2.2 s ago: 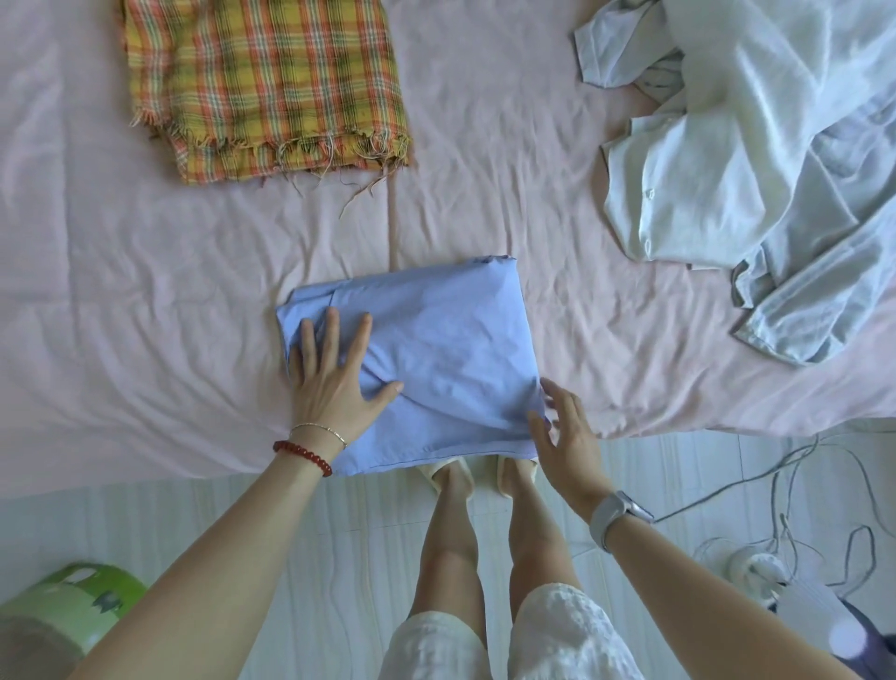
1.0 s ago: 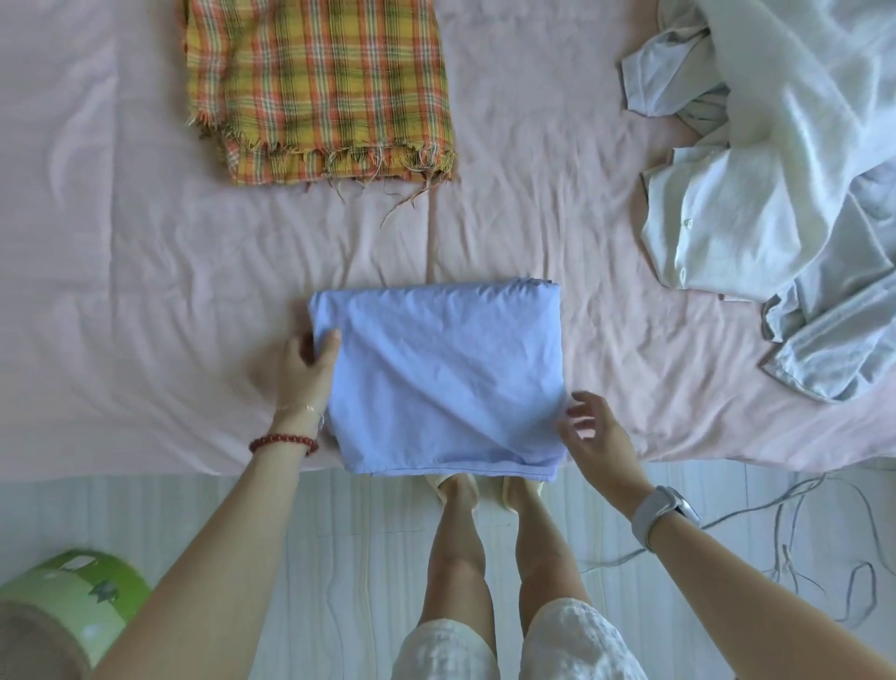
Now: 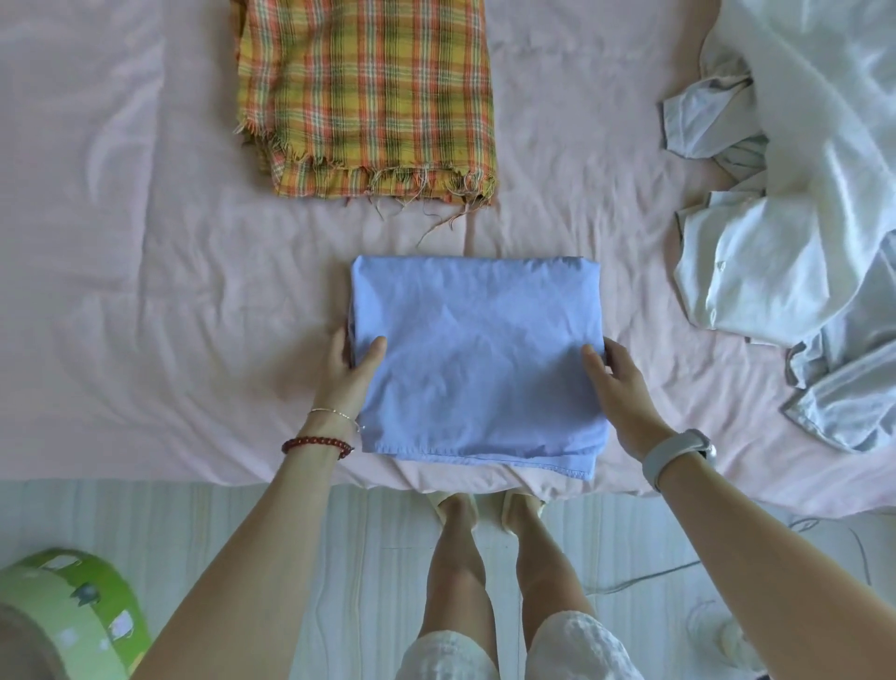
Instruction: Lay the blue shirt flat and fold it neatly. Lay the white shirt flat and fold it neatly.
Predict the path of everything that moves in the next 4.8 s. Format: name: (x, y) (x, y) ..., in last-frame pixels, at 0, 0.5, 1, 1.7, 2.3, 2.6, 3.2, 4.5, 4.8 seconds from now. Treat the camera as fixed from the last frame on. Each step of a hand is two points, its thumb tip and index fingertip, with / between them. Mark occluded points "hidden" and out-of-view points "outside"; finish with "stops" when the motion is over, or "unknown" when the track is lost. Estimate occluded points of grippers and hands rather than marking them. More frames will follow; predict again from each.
folded blue shirt: (479, 362) (455, 238) (378, 88) (373, 98) stops
white satin button-up shirt: (812, 154) (812, 154) (812, 154) (812, 154) (812, 154) (812, 154) (744, 126) (635, 288) (635, 300)
left hand: (383, 340)/(372, 321) (303, 200)/(295, 173) (233, 45)/(178, 0) (322, 34)/outside (692, 120)/(669, 88) outside outside outside/(839, 118) (714, 224)/(684, 215)
right hand: (582, 346)/(582, 339) (592, 201)/(589, 198) (487, 72)/(516, 50) (446, 39)/outside (885, 193)/(873, 154) outside outside outside outside

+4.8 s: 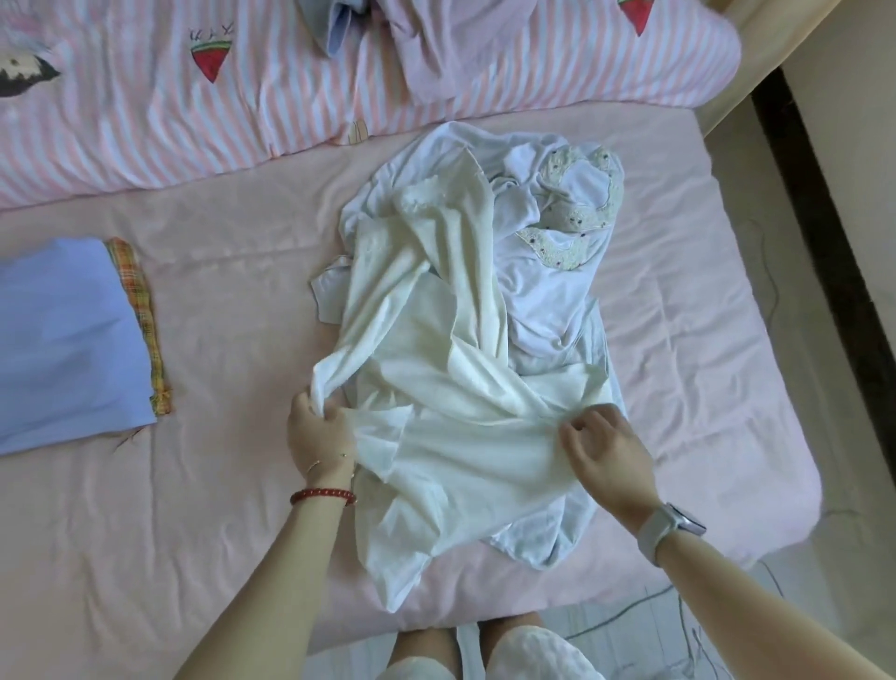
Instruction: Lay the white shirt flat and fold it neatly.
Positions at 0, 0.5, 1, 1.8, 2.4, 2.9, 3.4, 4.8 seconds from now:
white satin button-up shirt: (445, 393) (442, 382) (427, 397) (399, 430) hidden outside outside (421, 324)
left hand: (325, 405)/(313, 394) (441, 317)/(422, 330) (335, 340)/(347, 357) unknown
right hand: (562, 421)/(571, 432) (424, 429)/(411, 412) (415, 363)/(431, 324) (520, 422)/(545, 427) unknown

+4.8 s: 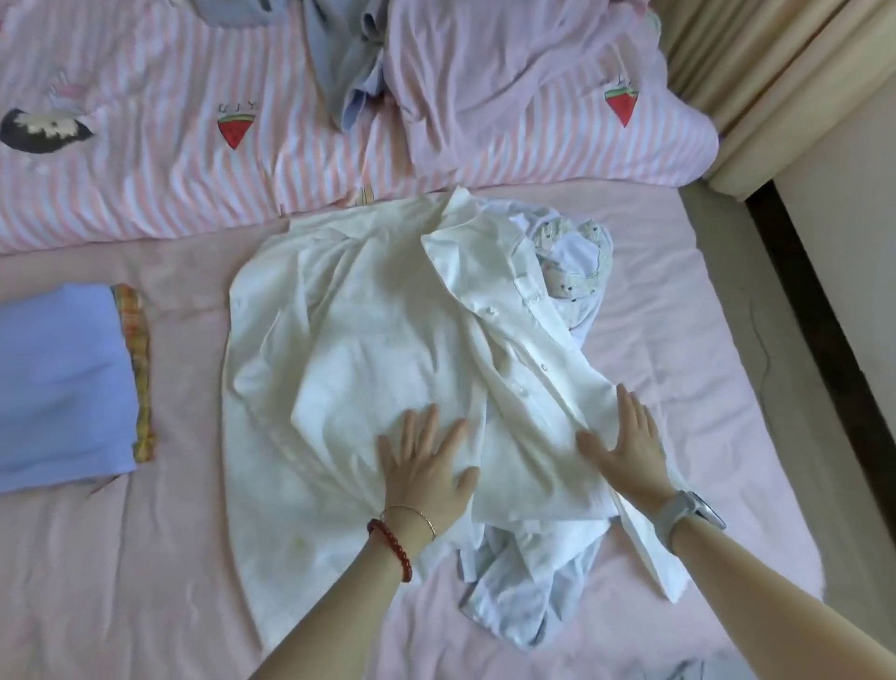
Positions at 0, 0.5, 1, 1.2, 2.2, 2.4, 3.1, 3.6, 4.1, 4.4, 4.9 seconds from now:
white satin button-up shirt: (413, 379) (413, 394) (414, 407) (403, 405) (414, 407) (401, 397) (406, 430) (404, 438) (396, 439) (396, 444) (415, 441)
left hand: (468, 463)/(462, 414) (461, 443)/(482, 459) (381, 462)/(371, 455) (402, 480)/(379, 466) (504, 411)/(514, 416) (487, 453)/(449, 423) (388, 513)/(374, 523) (327, 626)/(288, 614) (246, 625)/(250, 637) outside (314, 615)/(317, 577)
right hand: (579, 434)/(620, 387) (559, 475)/(534, 463) (565, 556)/(548, 552) (551, 525)/(540, 477) (690, 454)/(681, 453) (686, 461)/(710, 426) (521, 541)/(516, 548) (565, 613)/(567, 554) (435, 598)/(424, 590) outside/(412, 642) (423, 578)/(408, 569)

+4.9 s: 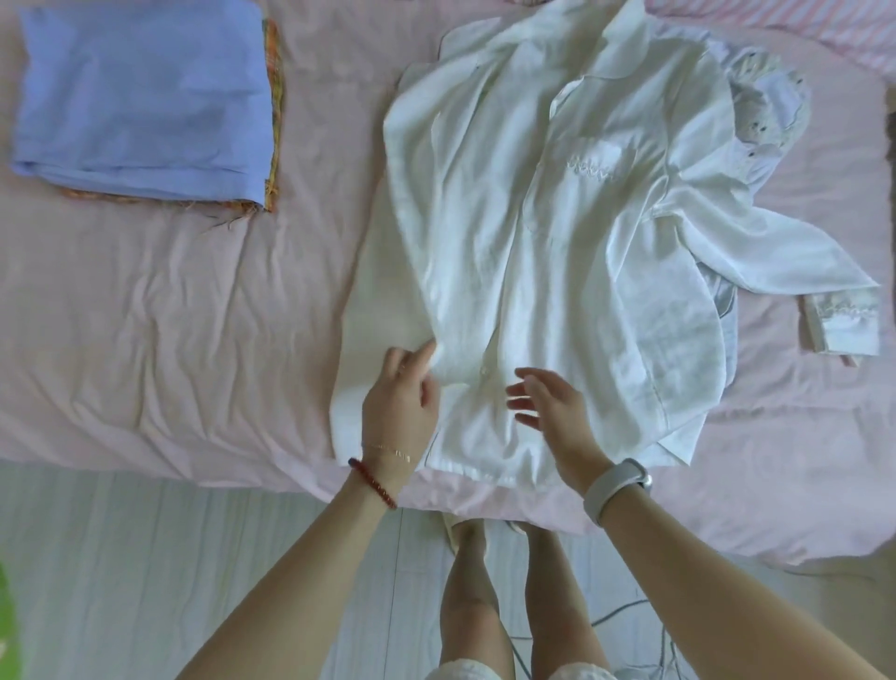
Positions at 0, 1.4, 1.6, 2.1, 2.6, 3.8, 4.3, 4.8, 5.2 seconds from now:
white satin button-up shirt: (539, 259) (543, 279) (543, 279) (538, 251) (540, 269) (570, 225) (579, 230) (604, 243) (673, 220)
left hand: (422, 375)/(431, 342) (469, 182)/(471, 172) (524, 106)/(552, 85) (538, 32)/(535, 27) (565, 82)/(560, 85) (551, 305)/(546, 258) (569, 341)/(570, 294) (630, 367)/(621, 341) (768, 226)/(805, 201)
right hand: (526, 380)/(509, 371) (616, 138)/(598, 133) (611, 71)/(589, 60) (574, 20)/(566, 30) (669, 105)/(695, 75) (730, 336)/(721, 337) (696, 380)/(694, 391) (781, 393)/(765, 396) (855, 315)/(865, 300)

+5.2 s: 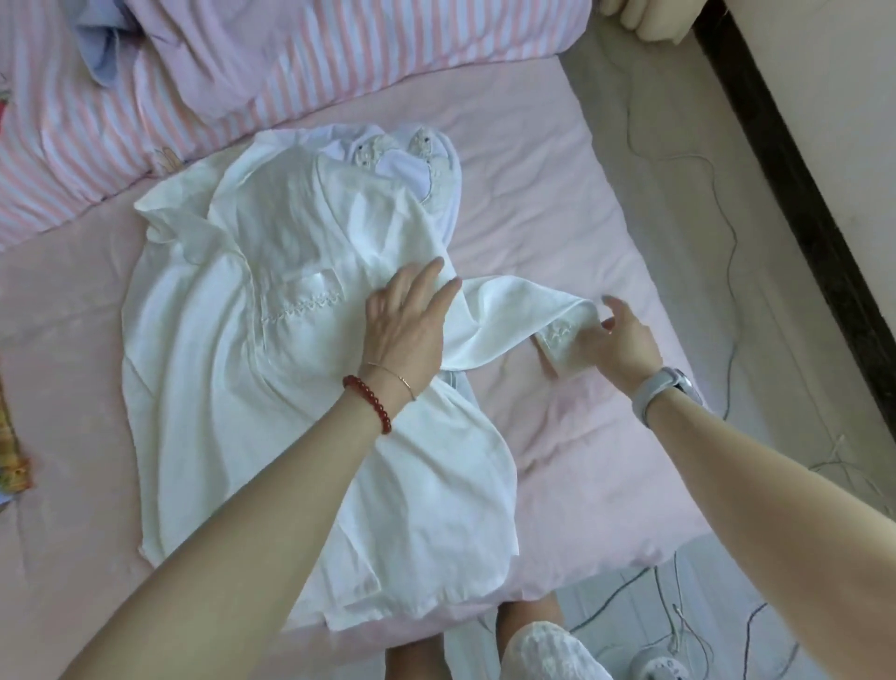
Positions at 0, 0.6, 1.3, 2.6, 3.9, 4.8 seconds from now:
white satin button-up shirt: (322, 372) (350, 355) (324, 373) (312, 393) (350, 371) (304, 380)
left hand: (428, 319)/(451, 278) (471, 268)/(479, 219) (395, 283)/(384, 260) (108, 463)/(174, 454) outside outside
right hand: (586, 329)/(600, 300) (637, 307)/(624, 300) (575, 158)/(593, 179) (396, 387)/(377, 379) (216, 440)/(200, 414) (91, 425)/(101, 435)

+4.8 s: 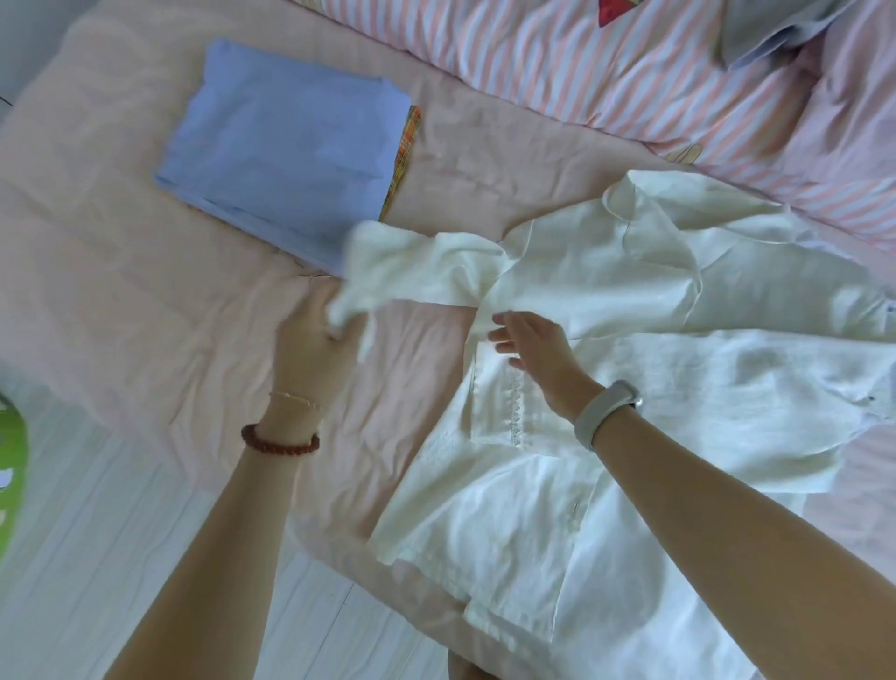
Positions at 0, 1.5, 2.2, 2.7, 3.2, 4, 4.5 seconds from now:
white satin button-up shirt: (623, 414) (625, 425) (654, 431) (639, 421) (642, 417) (642, 392) (667, 395)
left hand: (366, 302)/(352, 290) (507, 305)/(486, 302) (574, 224)/(584, 185) (551, 306)/(546, 267) (495, 300)/(505, 296) (623, 212)/(604, 159) (647, 192)/(631, 182)
right hand: (501, 314)/(483, 320) (639, 461)/(643, 458) (781, 443)/(776, 433) (722, 442)/(708, 410) (606, 260)/(607, 263) (765, 228)/(764, 249) (819, 234)/(839, 257)

